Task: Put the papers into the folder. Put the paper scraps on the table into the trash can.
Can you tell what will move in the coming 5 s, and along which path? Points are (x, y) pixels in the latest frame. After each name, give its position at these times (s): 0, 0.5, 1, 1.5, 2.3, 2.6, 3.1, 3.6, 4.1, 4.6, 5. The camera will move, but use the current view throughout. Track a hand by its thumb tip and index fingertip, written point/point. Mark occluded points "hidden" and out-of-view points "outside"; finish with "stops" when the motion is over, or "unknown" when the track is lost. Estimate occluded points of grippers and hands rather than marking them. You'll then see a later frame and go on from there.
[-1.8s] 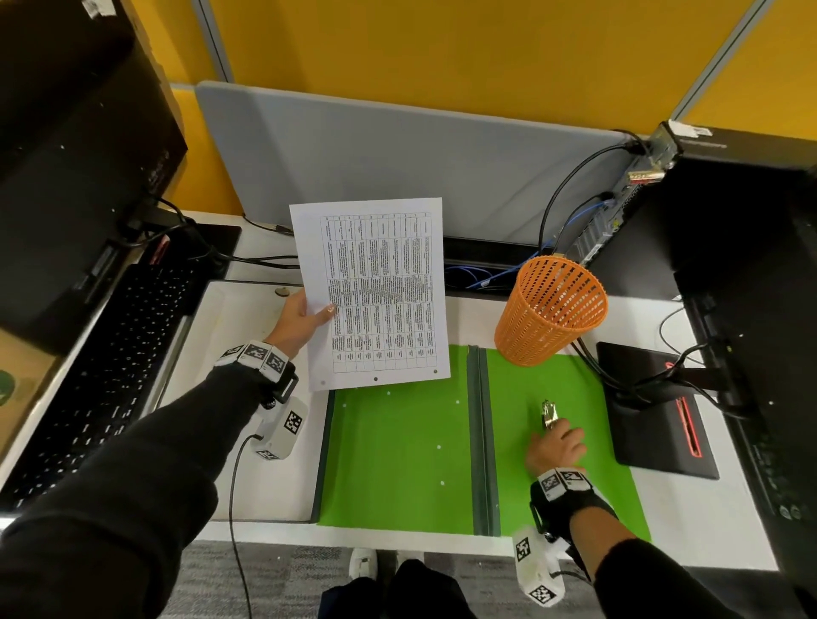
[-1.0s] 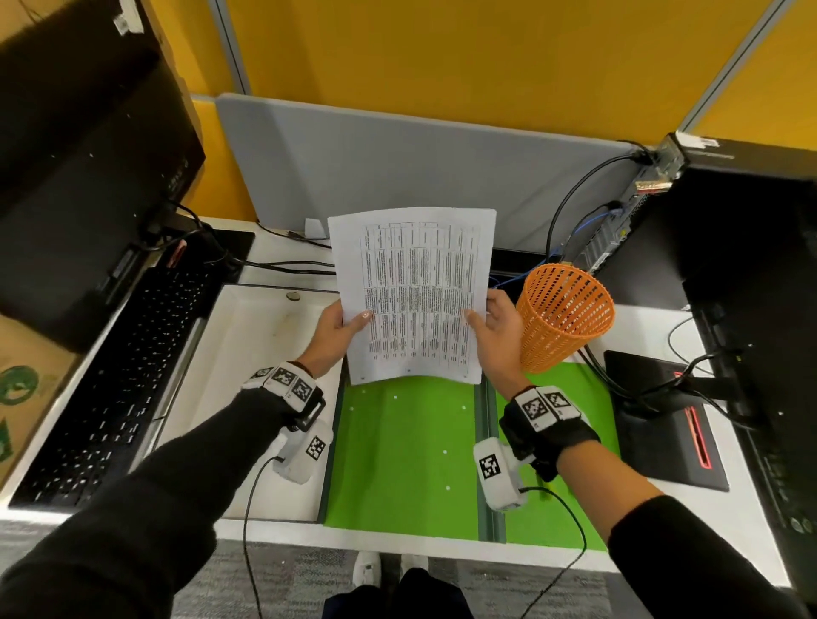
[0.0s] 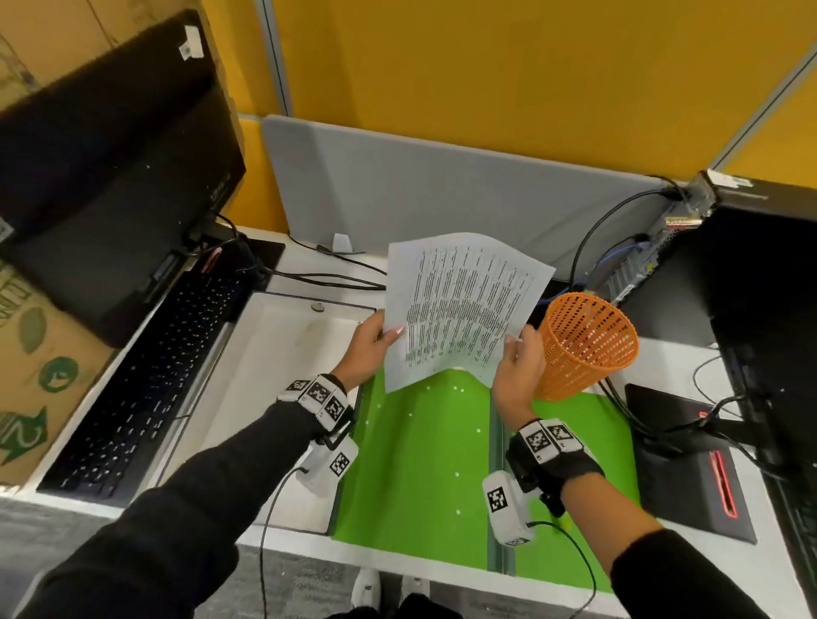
printed white papers: (460, 310) (336, 334) (290, 399) (296, 403) (283, 400) stops
left hand: (398, 329)/(402, 310) (277, 333)/(274, 326) (241, 395)/(239, 381) (242, 412)/(245, 407) (437, 405)/(440, 366) (447, 464)/(461, 402) (444, 466)/(460, 400) (443, 467)/(462, 396) (443, 462)/(460, 397) (457, 389)/(462, 377) (463, 391)/(464, 386)
right hand: (511, 338)/(508, 344) (390, 337)/(378, 331) (332, 397)/(331, 394) (322, 419)/(325, 415) (496, 427)/(492, 415) (486, 436)/(484, 425) (480, 433)/(480, 430) (487, 442)/(482, 436) (506, 442)/(484, 429) (503, 435)/(488, 425) (499, 435)/(488, 425)

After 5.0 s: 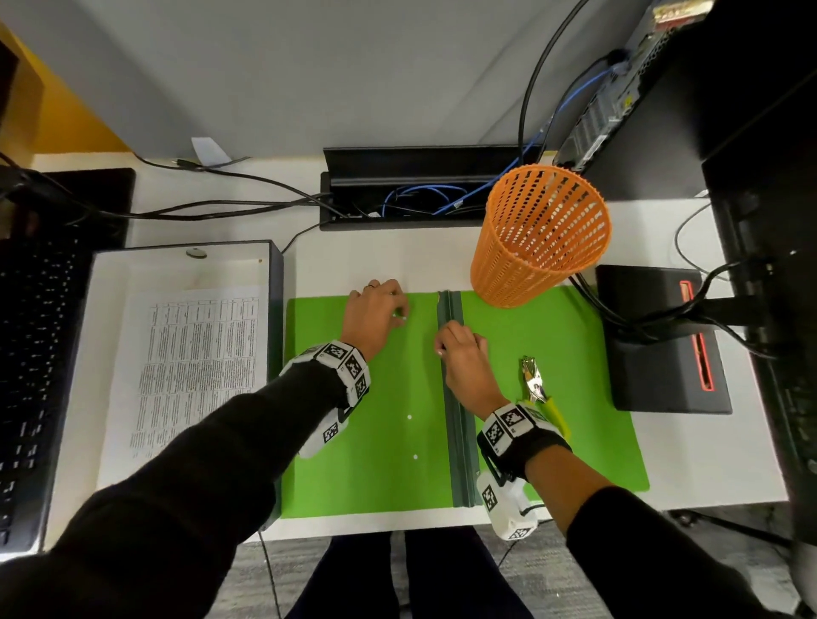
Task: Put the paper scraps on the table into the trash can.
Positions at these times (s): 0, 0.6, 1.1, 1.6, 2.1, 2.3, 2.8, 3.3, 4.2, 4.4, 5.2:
left hand: (403, 319)/(404, 313) (391, 318)/(402, 313) (376, 311)/(398, 299) (403, 319)/(406, 313) (401, 316)/(402, 316) (380, 323)/(395, 319) (364, 317)/(389, 321) (405, 261)/(408, 267) (534, 211)/(531, 210) (535, 212)/(544, 201) (543, 202)/(550, 205)
right hand: (453, 360)/(437, 353) (456, 359)/(437, 353) (460, 362)/(438, 354) (459, 361)/(438, 354) (459, 362)/(437, 354) (460, 363)/(438, 354) (460, 363)/(438, 354) (454, 339)/(428, 325) (570, 228)/(572, 227) (575, 229)/(576, 227) (589, 203)/(573, 209)

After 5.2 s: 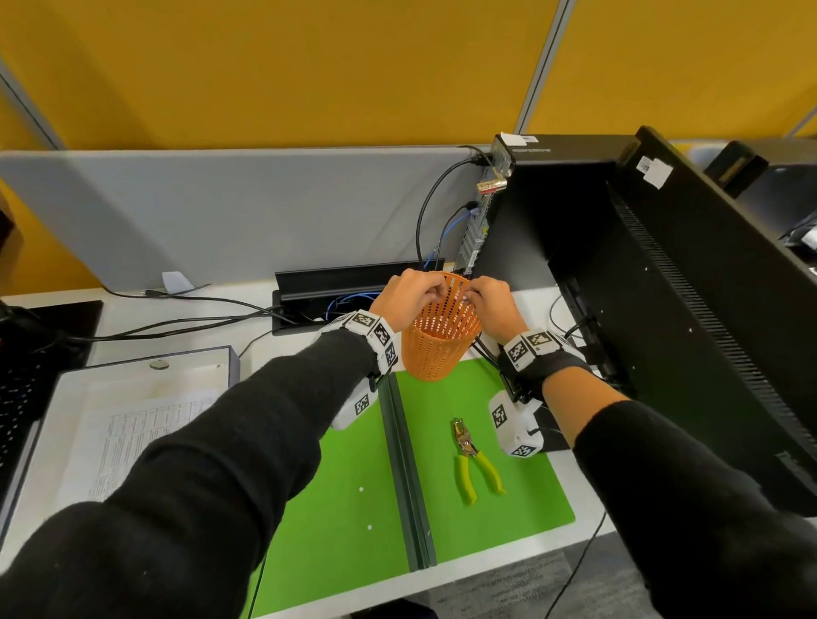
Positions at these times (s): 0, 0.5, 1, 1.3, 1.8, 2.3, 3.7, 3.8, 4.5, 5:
left hand: (437, 294)/(442, 296) (445, 296)/(449, 299) (436, 294)/(443, 298) (441, 296)/(442, 296) (328, 343)/(332, 328) (319, 426)/(315, 399) (317, 421)/(308, 398) stops
right hand: (468, 292)/(460, 298) (467, 292)/(461, 298) (465, 299)/(467, 297) (457, 286)/(462, 293) (368, 313)/(360, 312) (361, 396)/(356, 396) (372, 389)/(357, 391) (376, 389)/(358, 389) (358, 390)/(356, 390) (358, 390)/(358, 391)

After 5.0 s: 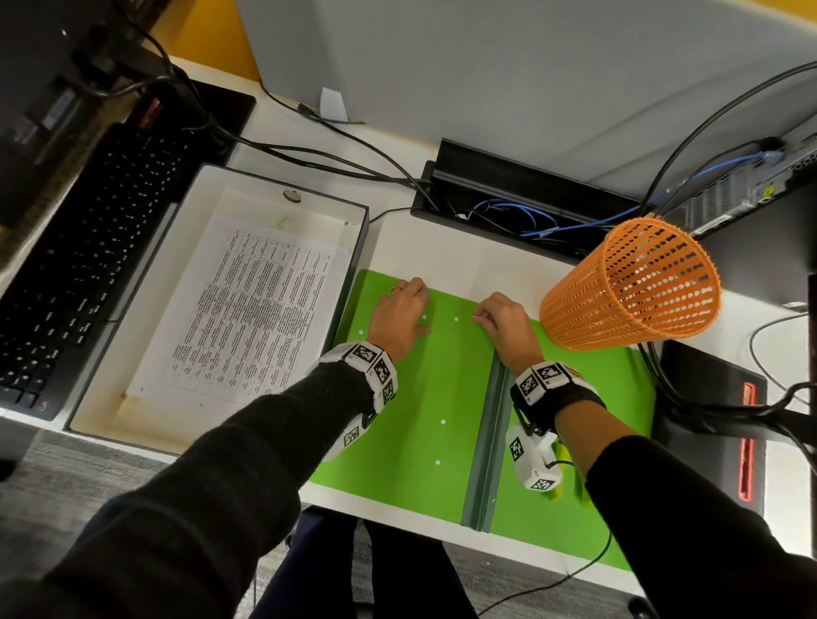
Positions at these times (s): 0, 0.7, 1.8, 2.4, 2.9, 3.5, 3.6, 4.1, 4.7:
left hand: (428, 329)/(425, 300) (429, 327)/(427, 299) (417, 315)/(421, 310) (410, 311)/(432, 297) (429, 259)/(435, 254) (670, 226)/(673, 211) (668, 252)/(682, 234) (666, 272)/(693, 253) (665, 270)/(659, 265)
right hand: (478, 318)/(477, 319) (494, 325)/(483, 325) (489, 314)/(483, 318) (490, 319)/(484, 322) (494, 284)/(484, 285) (706, 264)/(702, 265) (711, 286)/(706, 291) (672, 318)/(701, 304) (690, 284)/(679, 291)

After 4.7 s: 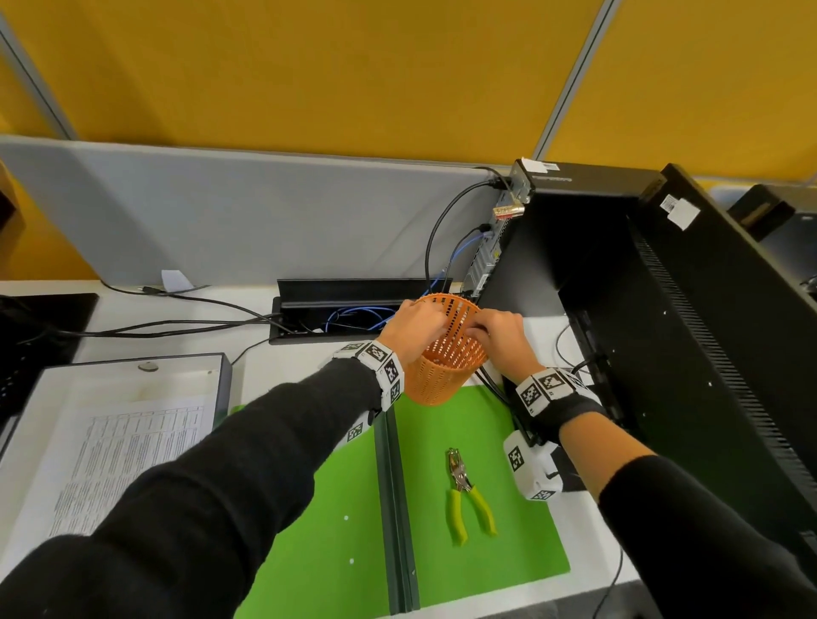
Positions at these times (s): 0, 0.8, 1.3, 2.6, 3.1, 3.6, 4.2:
left hand: (447, 326)/(446, 324) (348, 359)/(351, 343) (280, 500)/(262, 459) (263, 502)/(236, 468) (257, 493)/(242, 461) stops
right hand: (468, 329)/(465, 336) (396, 329)/(395, 333) (301, 463)/(290, 455) (304, 463)/(290, 466) (295, 460)/(292, 457) (290, 465)/(291, 464) (317, 461)/(295, 462)

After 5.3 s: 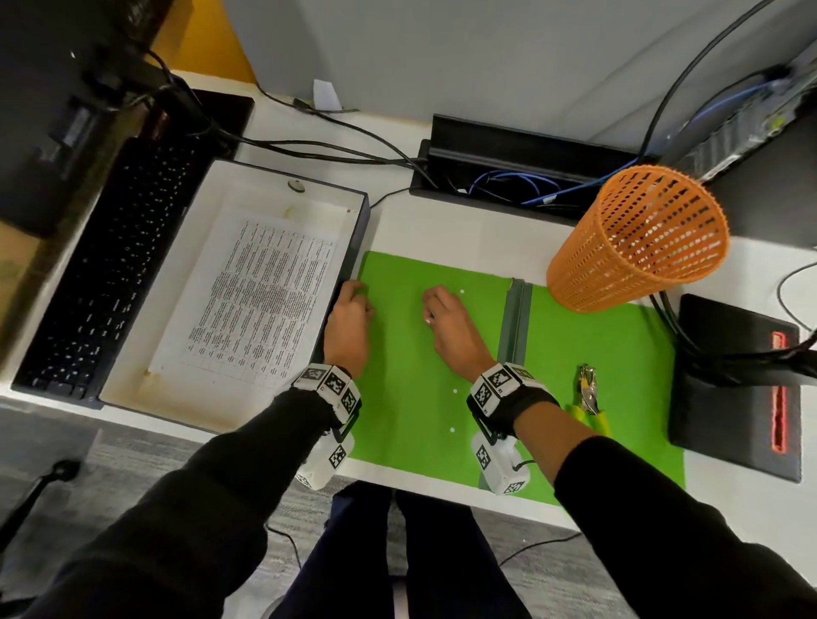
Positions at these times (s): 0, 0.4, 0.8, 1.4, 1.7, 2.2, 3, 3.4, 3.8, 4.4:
left hand: (363, 313)/(363, 300) (360, 326)/(362, 310) (378, 298)/(384, 267) (653, 201)/(651, 193) (646, 229)/(661, 206) (653, 194)/(654, 198) (444, 384)/(449, 350) (422, 437)/(428, 391) (426, 433)/(432, 389) (430, 432)/(434, 389)
right hand: (446, 330)/(427, 322) (445, 329)/(426, 322) (474, 289)/(446, 272) (719, 219)/(718, 217) (692, 235)/(732, 215) (697, 216)/(685, 216) (497, 363)/(494, 361) (454, 444)/(454, 434) (452, 443)/(454, 436) (456, 437)/(454, 435)

